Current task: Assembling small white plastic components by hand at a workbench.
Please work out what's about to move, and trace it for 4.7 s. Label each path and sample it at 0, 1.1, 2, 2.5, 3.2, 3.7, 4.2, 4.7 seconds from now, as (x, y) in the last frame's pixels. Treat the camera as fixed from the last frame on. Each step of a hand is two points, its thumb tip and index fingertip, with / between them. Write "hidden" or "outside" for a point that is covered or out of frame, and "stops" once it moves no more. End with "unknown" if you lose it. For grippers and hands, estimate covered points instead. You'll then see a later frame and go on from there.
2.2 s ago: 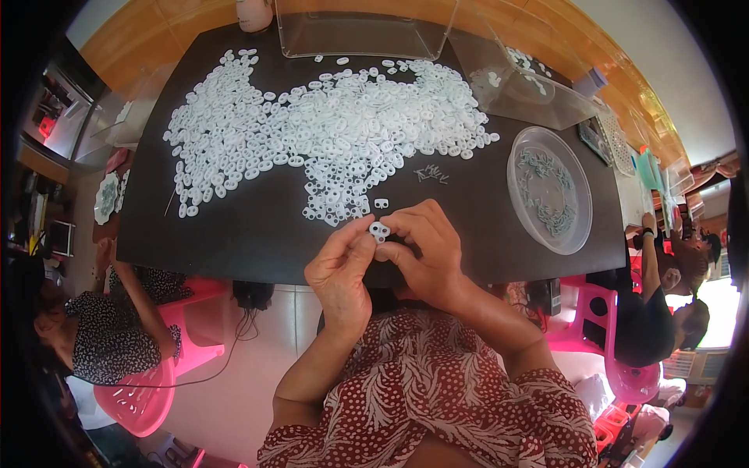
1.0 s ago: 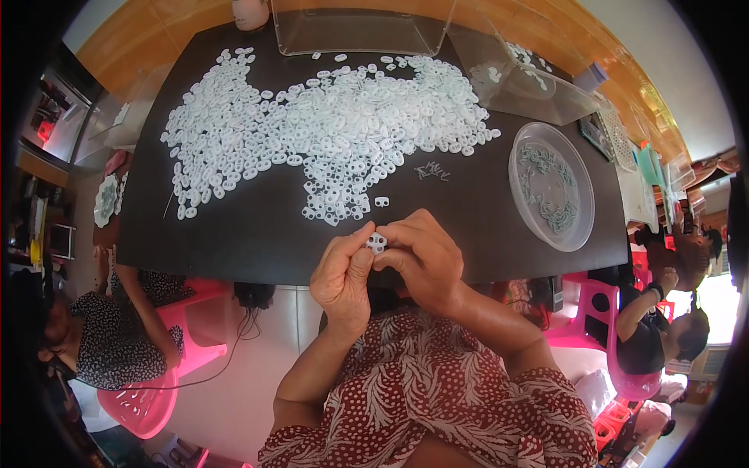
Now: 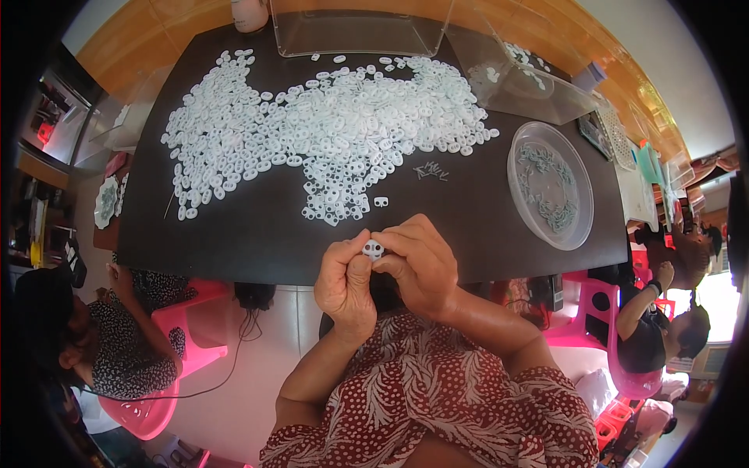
left hand: (365, 256)/(363, 235) (363, 256)/(369, 241) (368, 265)/(373, 249) (367, 260)/(370, 240) (370, 210)/(378, 194) (383, 208)/(385, 206) (378, 230)/(389, 219) (381, 241)/(380, 233)
right hand: (376, 259)/(381, 235) (382, 258)/(386, 239) (376, 265)/(385, 245) (383, 256)/(392, 241) (506, 83)/(500, 71) (443, 173)/(433, 172) (437, 179)/(426, 179) (414, 181)/(405, 179)

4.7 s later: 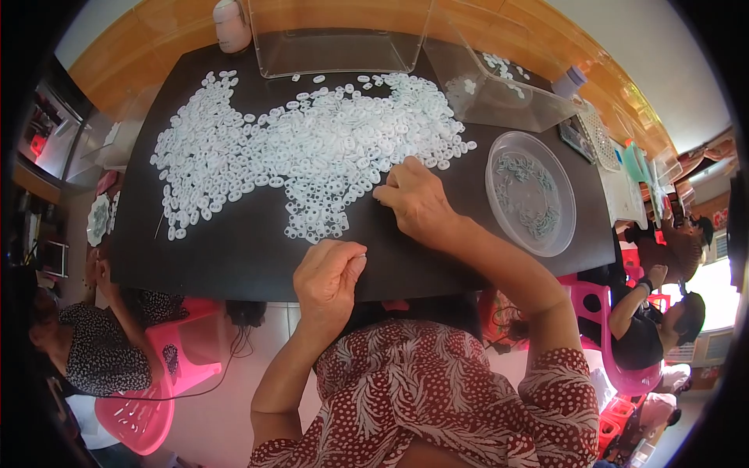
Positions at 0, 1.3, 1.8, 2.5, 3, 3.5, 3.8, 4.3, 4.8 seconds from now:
small metal spring: hidden hidden hidden (373, 243) (368, 251) (366, 251) (363, 251) (357, 247) (354, 247)
left hand: (361, 257)/(359, 250) (354, 259)/(351, 248) (351, 254)/(346, 245) (361, 251)/(358, 235) (362, 253)/(362, 240) (359, 256)/(358, 239) (357, 254)/(350, 233) (352, 254)/(340, 231) (353, 255)/(348, 236)
right hand: (393, 196)/(383, 196) (403, 200)/(401, 203) (393, 205)/(395, 205) (384, 246)/(385, 235) (375, 252)/(377, 241) (371, 254)/(371, 244) (368, 251)/(368, 243) (365, 251)/(364, 240) (364, 252)/(366, 248)

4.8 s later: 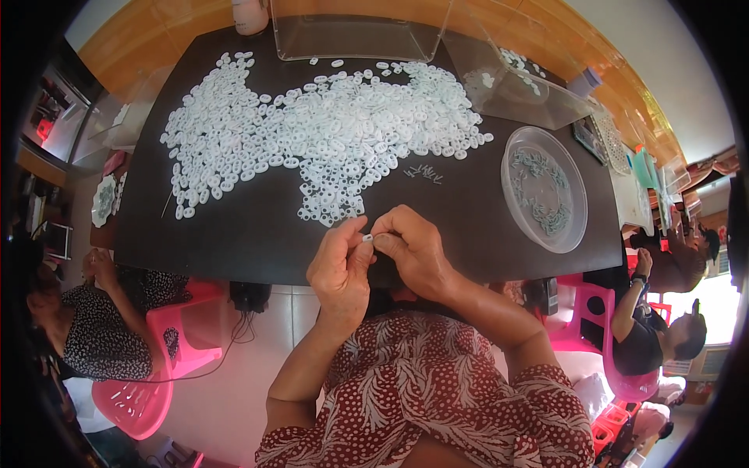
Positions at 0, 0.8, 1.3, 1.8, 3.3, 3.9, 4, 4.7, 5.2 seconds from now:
white oval two-hole shell: hidden hidden hidden (370, 202) (377, 217) (375, 220) (375, 221) (372, 224) (370, 231)
right hand: (379, 238)/(380, 234) (392, 181)/(378, 175) (376, 183)/(370, 177) (378, 196)/(373, 185) (383, 207)/(381, 217) (384, 214)/(379, 216) (383, 214)/(379, 217) (380, 221)/(375, 221) (381, 230)/(376, 223)

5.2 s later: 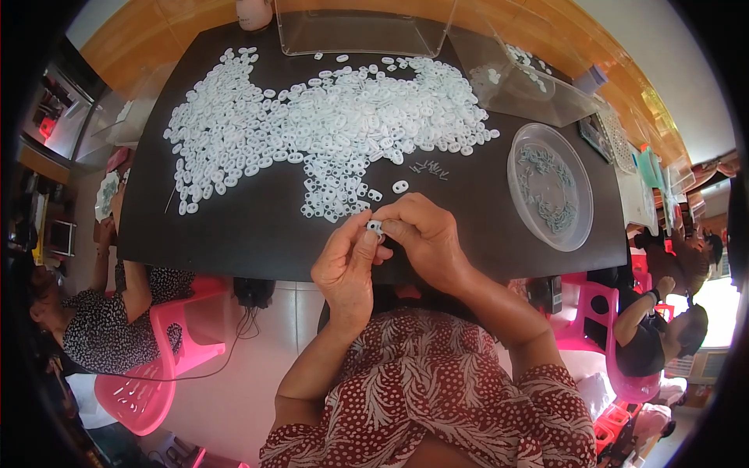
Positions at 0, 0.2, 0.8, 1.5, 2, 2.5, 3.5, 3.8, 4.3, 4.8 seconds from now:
white rectangular two-hole insert: (377, 233) (374, 231) (383, 236) (404, 241) (401, 245) (399, 246) hidden hidden hidden hidden
white oval two-hole shell: (376, 226) (371, 225) (380, 229) (402, 234) (400, 239) (398, 241) (394, 244) (392, 245) (385, 250) (388, 258)
left hand: (371, 233)/(367, 212) (366, 231)/(362, 212) (369, 234)/(366, 213) (392, 238)/(388, 218) (387, 248)/(384, 231) (385, 248)/(384, 234) (377, 252)/(382, 240) (379, 252)/(383, 242) (368, 255)/(375, 248) (376, 266)/(378, 258)
right hand: (387, 225)/(382, 218) (381, 236)/(374, 218) (383, 243)/(389, 216) (403, 248)/(410, 219) (399, 252)/(410, 223) (397, 249)/(408, 225) (393, 247)/(401, 230) (392, 247)/(398, 231) (379, 258)/(390, 234) (381, 262)/(392, 243)

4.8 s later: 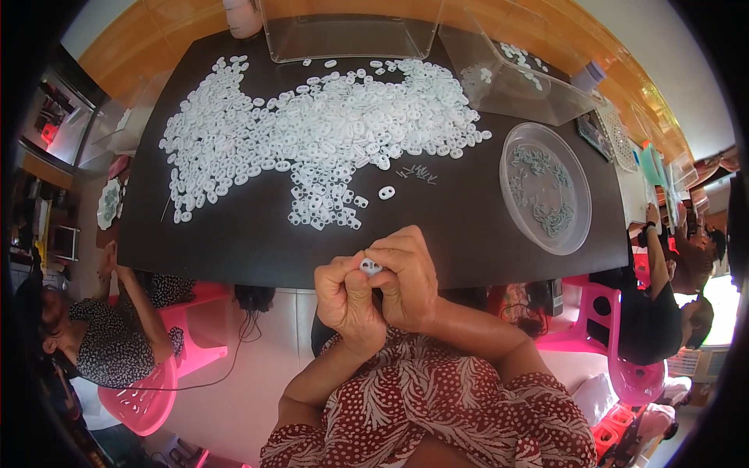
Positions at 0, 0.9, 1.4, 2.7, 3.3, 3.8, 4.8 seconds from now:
white oval two-hole shell: (370, 267) (364, 256) (502, 85) hidden hidden hidden hidden
white rectangular two-hole insert: (360, 202) (360, 202) (360, 202) hidden hidden hidden (367, 241)
left hand: (358, 275)/(361, 266) (346, 263)/(352, 250) (347, 225)/(353, 209) (359, 199)/(363, 191) (362, 199)/(362, 195) (374, 235)/(365, 232) (369, 246)/(371, 239)
right hand: (364, 270)/(373, 251) (363, 265)/(368, 242) (503, 92)/(507, 81) (412, 177)/(408, 169) (443, 179)/(443, 175) (435, 186)/(441, 188) (382, 244)/(382, 236)

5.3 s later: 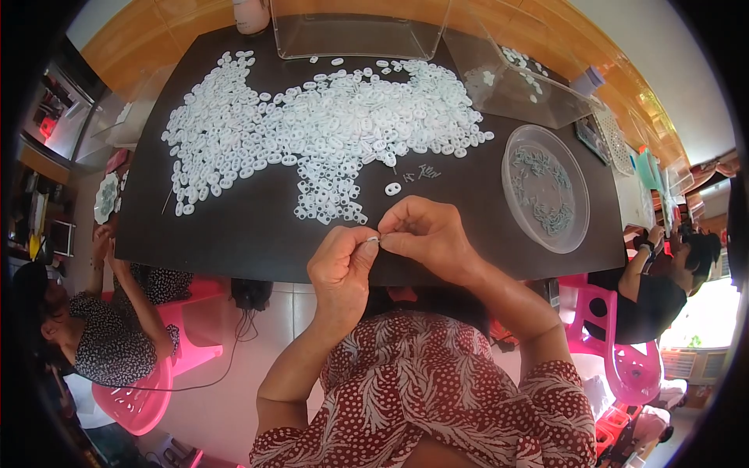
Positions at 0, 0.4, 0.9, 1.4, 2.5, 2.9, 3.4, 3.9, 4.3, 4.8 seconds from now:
white oval two-hole shell: (392, 188) (392, 188) (392, 188) (392, 188) (379, 231) (379, 229) (383, 224) (379, 230) (374, 232) (372, 231)
left hand: (375, 240)/(373, 237) (370, 240)/(369, 233) (374, 245)/(371, 239) (364, 243)/(363, 229) (363, 237)/(365, 227) (363, 244)/(362, 226) (362, 245)/(362, 229) (367, 248)/(364, 235) stops
right hand: (384, 237)/(384, 231) (378, 238)/(380, 226) (382, 240)/(382, 231) (413, 190)/(406, 180) (386, 233)/(374, 225) (385, 231)/(375, 226) (389, 221)/(380, 216) (388, 225)/(383, 220) (384, 229)/(380, 222) (381, 230)/(378, 223)

